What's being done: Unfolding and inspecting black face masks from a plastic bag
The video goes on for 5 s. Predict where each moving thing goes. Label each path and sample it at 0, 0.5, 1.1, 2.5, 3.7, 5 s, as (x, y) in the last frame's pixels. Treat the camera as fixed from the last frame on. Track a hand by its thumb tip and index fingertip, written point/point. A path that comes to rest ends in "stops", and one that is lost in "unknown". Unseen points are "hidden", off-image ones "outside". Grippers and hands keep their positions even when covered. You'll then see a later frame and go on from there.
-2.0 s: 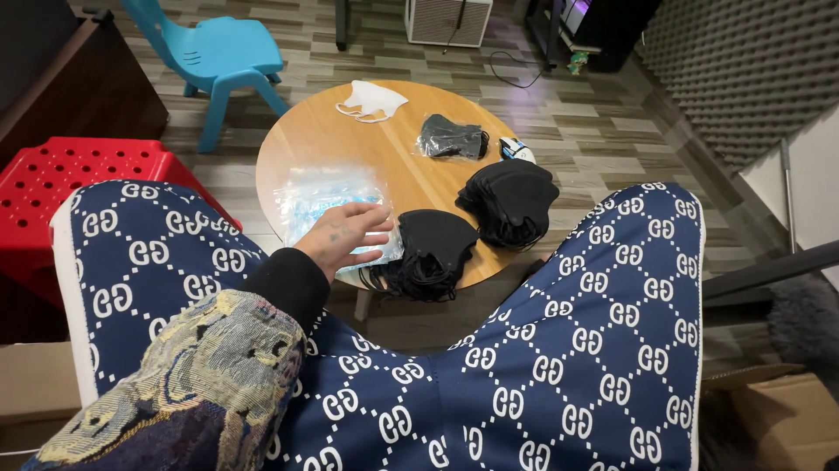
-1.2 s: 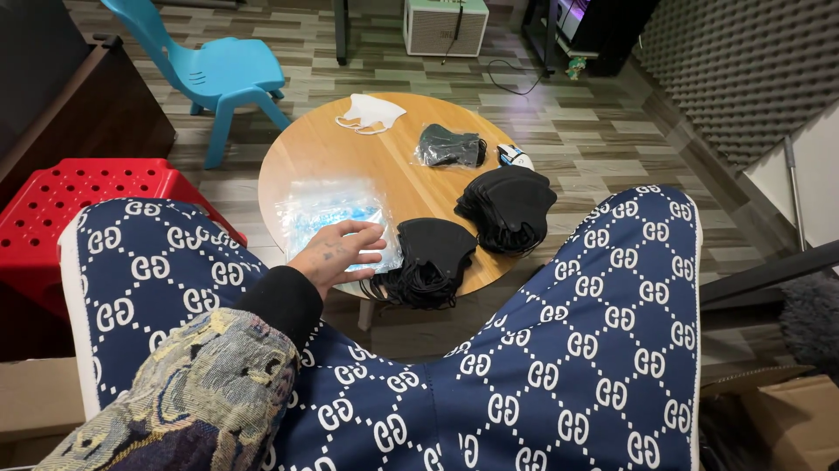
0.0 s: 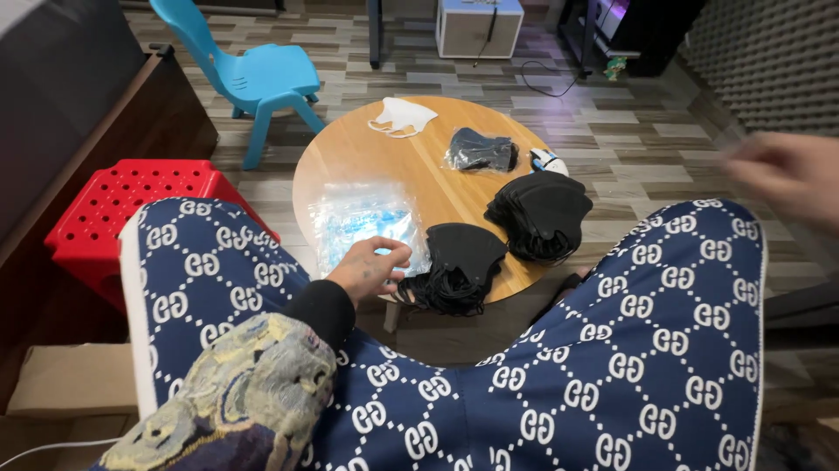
bunch of black face masks: hidden hidden hidden (417, 260) (424, 262) (454, 257)
left hand: (410, 247)/(406, 254) (415, 258)/(406, 258) (418, 262)/(412, 264) (432, 259)/(423, 259) (432, 242)/(429, 259) (425, 214)/(432, 207)
right hand: (722, 165)/(720, 167) (470, 262)/(467, 238) (483, 256)/(495, 219) (485, 276)/(499, 239) (474, 254)/(467, 253) (478, 227)/(469, 244)

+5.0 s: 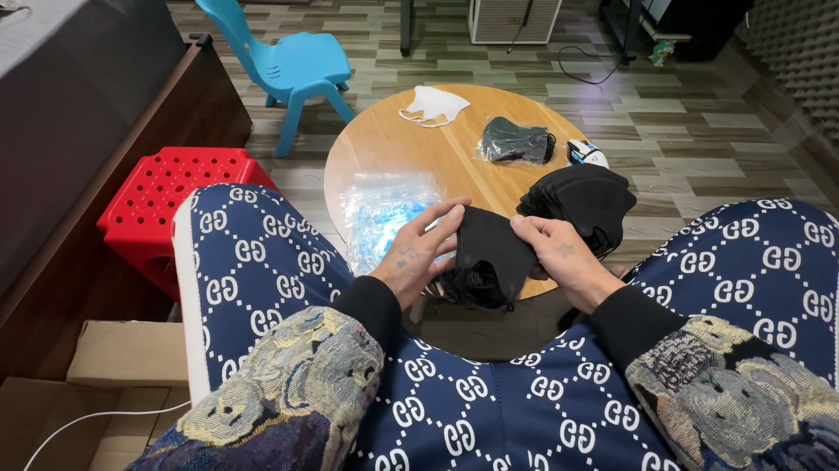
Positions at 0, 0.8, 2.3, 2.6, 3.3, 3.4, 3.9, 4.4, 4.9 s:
bunch of black face masks: (490, 253) (428, 249) (443, 252) (450, 259) (469, 254) (474, 256) (479, 251) (475, 257) (434, 249)
black face mask: hidden (494, 248) (472, 253) (469, 250) hidden hidden hidden hidden hidden
left hand: (464, 207)/(469, 200) (432, 230)/(424, 242) (450, 222)/(439, 234) (477, 232)/(468, 238) (463, 217)/(466, 246) (478, 220)/(475, 253) (443, 197)/(455, 198) (479, 231)/(474, 247) (437, 231)/(428, 243)
right hand: (515, 222)/(505, 239) (508, 257)/(512, 238) (502, 239)/(496, 227) (500, 240)/(503, 232) (500, 227)/(498, 237) (493, 225)/(489, 232) (502, 226)/(490, 235) (495, 227)/(488, 231) (496, 267)/(496, 247)

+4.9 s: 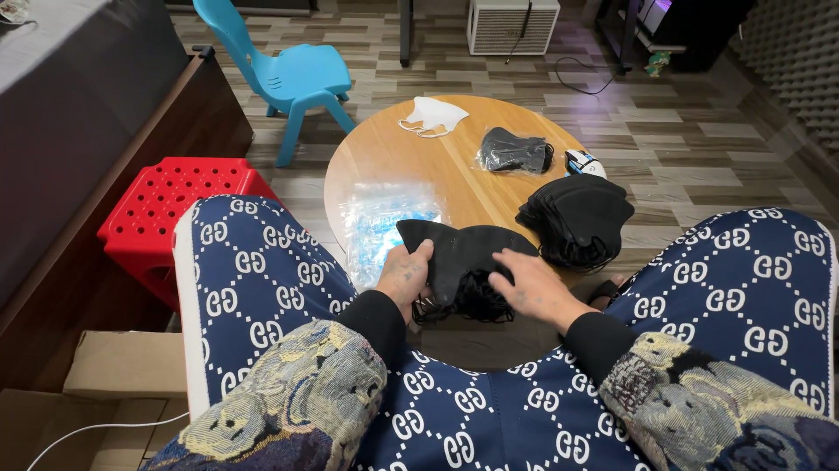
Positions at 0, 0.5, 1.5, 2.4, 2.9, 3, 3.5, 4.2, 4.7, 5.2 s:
bunch of black face masks: (434, 256) (435, 256) (439, 258) (454, 266) (468, 263) (473, 264) (485, 260) (475, 267) (436, 260) (435, 260)
black face mask: (499, 255) (499, 255) (499, 258) (470, 261) hidden hidden hidden hidden hidden hidden
left hand: (436, 238)/(428, 251) (436, 240)/(427, 250) (436, 241)/(428, 252) (467, 250)/(467, 258) (462, 224)/(468, 249) (472, 224)/(472, 249) (449, 209)/(462, 208) (476, 240)/(472, 255) (436, 236)/(427, 249) (435, 237)/(426, 248)
right hand: (495, 274)/(496, 254) (495, 290)/(495, 274) (522, 255)/(525, 245) (502, 251)/(508, 241) (504, 246)/(503, 257) (500, 239)/(496, 258) (505, 236)/(491, 247) (492, 230)/(488, 243) (494, 279)/(494, 262) (494, 283)/(493, 274)

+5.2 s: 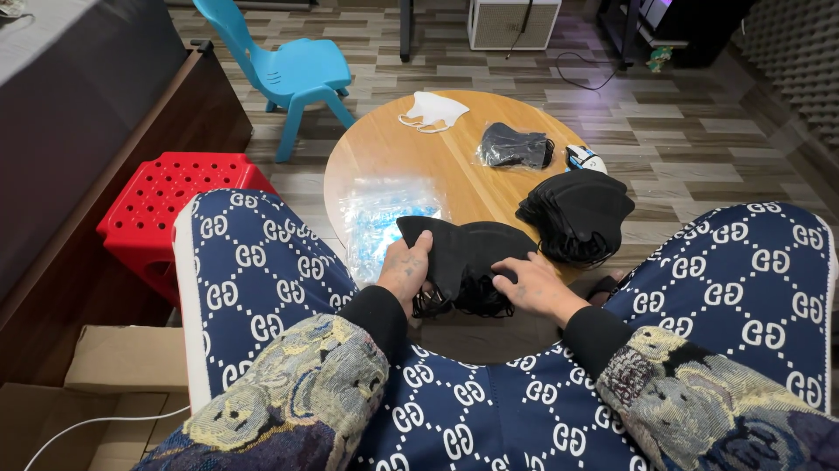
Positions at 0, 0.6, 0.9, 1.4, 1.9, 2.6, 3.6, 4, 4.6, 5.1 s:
bunch of black face masks: (435, 255) (435, 255) (427, 246) (452, 262) (470, 260) (484, 256) (464, 261) (439, 257) stops
black face mask: (498, 250) (497, 252) (507, 246) (472, 256) hidden hidden hidden hidden hidden hidden
left hand: (434, 231)/(426, 243) (434, 230)/(425, 243) (417, 222)/(411, 235) (471, 239)/(465, 249) (460, 192)/(461, 234) (449, 205)/(460, 205) (457, 235)/(454, 252) (438, 231)/(431, 244) stops
right hand: (494, 278)/(492, 269) (525, 256)/(527, 239) (553, 232)/(547, 217) (505, 243)/(506, 238) (504, 240)/(503, 245) (502, 227)/(489, 244) (495, 223)/(498, 243) (498, 277)/(503, 259) (504, 277)/(503, 267) (528, 252)/(539, 238)

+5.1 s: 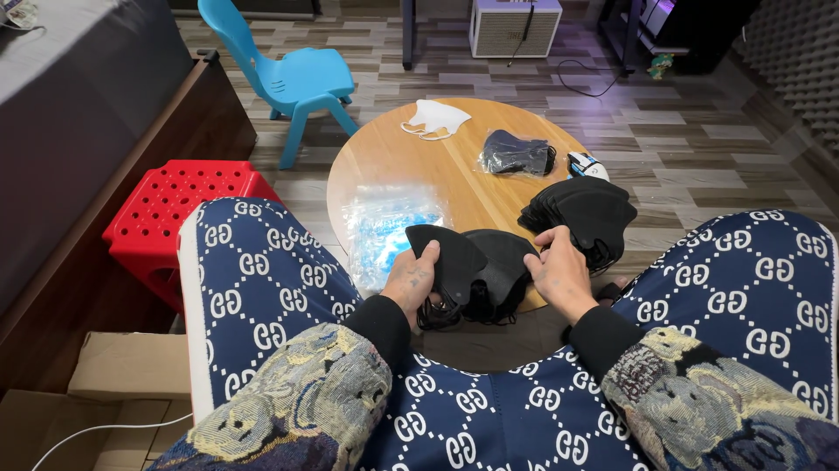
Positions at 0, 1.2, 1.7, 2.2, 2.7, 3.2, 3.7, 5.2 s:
bunch of black face masks: (447, 262) (455, 268) (474, 270) (488, 263) (485, 263) (481, 270) (438, 257) (428, 249)
black face mask: (505, 260) (470, 255) hidden hidden hidden hidden hidden hidden
left hand: (440, 241)/(430, 254) (470, 226)/(465, 241) (474, 223)/(471, 248) (450, 208)/(461, 207) (454, 208)/(470, 211) (481, 215)/(484, 240) (439, 246)/(430, 256) (449, 236)/(438, 246)
right hand: (529, 258)/(541, 243) (505, 243)/(506, 236) (503, 234)/(504, 255) (505, 236)/(492, 248) (502, 232)/(491, 246) (499, 233)/(495, 248) (502, 272)/(503, 258) (514, 241)/(515, 230)

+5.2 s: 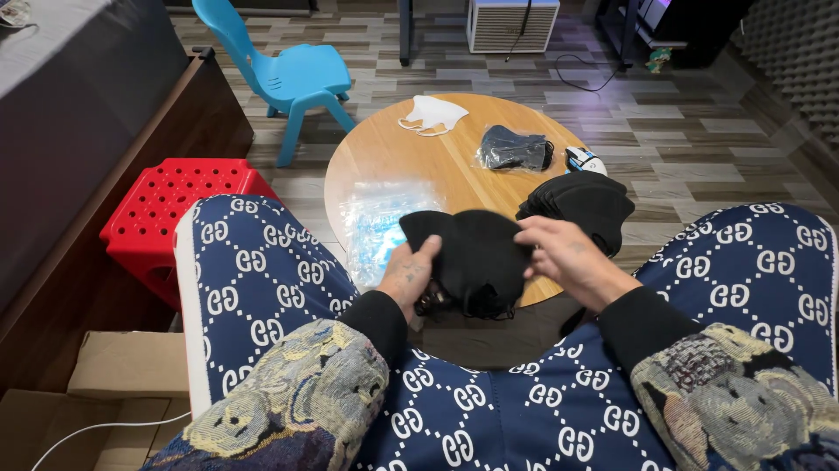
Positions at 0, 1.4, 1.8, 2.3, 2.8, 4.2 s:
bunch of black face masks: (426, 246) (479, 260) (481, 257) (478, 262) (442, 259) (430, 251)
left hand: (446, 232)/(435, 243) (456, 201)/(466, 200) (441, 204)/(458, 200) (490, 224)/(488, 237) (444, 244)/(438, 252) (433, 233)/(420, 242)
right hand: (512, 237)/(513, 226) (497, 228)/(495, 238) (497, 228)/(488, 240) (495, 226)/(492, 235) (498, 269)/(501, 252) (544, 225)/(536, 215)

